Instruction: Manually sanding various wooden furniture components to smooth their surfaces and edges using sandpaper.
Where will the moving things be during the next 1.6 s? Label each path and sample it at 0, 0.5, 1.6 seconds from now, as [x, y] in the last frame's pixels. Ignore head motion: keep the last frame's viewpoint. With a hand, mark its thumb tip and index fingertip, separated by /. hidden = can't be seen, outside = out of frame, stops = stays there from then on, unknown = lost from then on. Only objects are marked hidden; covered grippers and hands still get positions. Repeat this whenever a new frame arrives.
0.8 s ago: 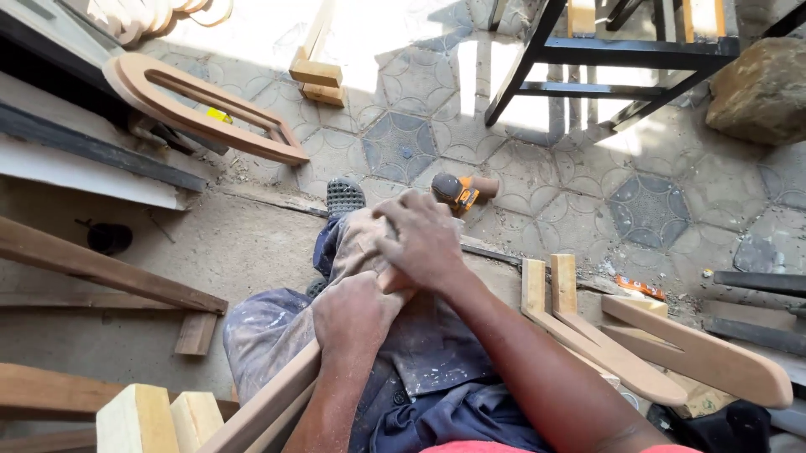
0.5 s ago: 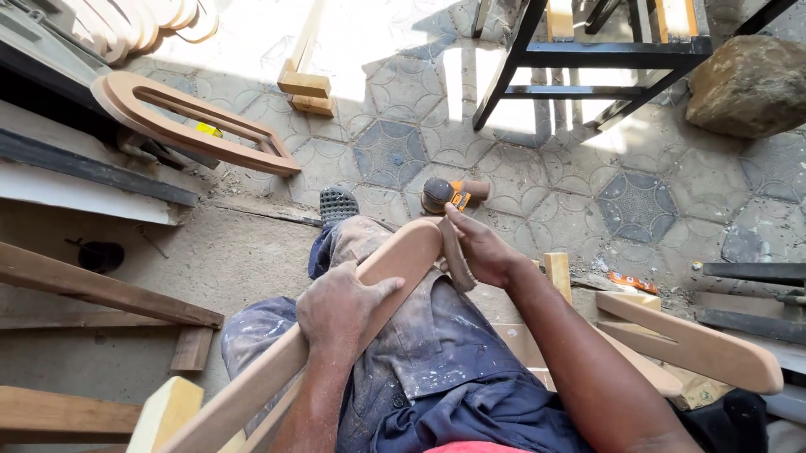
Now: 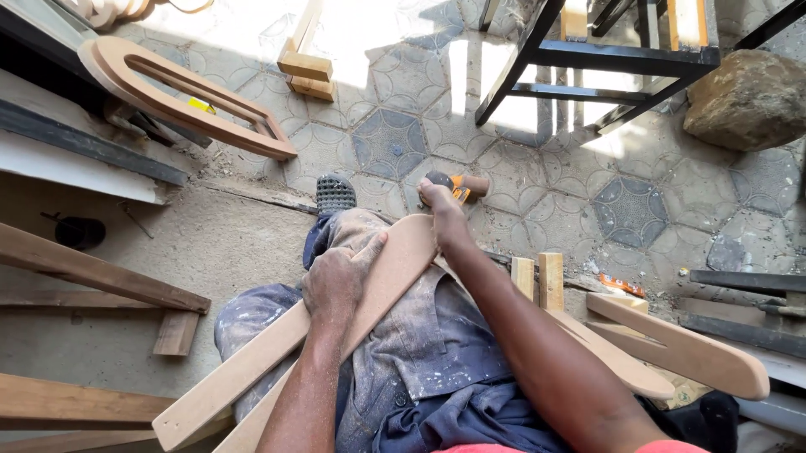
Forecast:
long forked wooden piece with rounded end: [321, 327] [311, 326] [283, 358]
piece of sandpaper: [442, 258] hidden [416, 250]
left hand: [383, 240]/[366, 276] [374, 241]/[361, 278] [329, 354]/[314, 338]
right hand: [424, 186]/[417, 191] [391, 187]/[398, 186] [424, 253]/[398, 208]

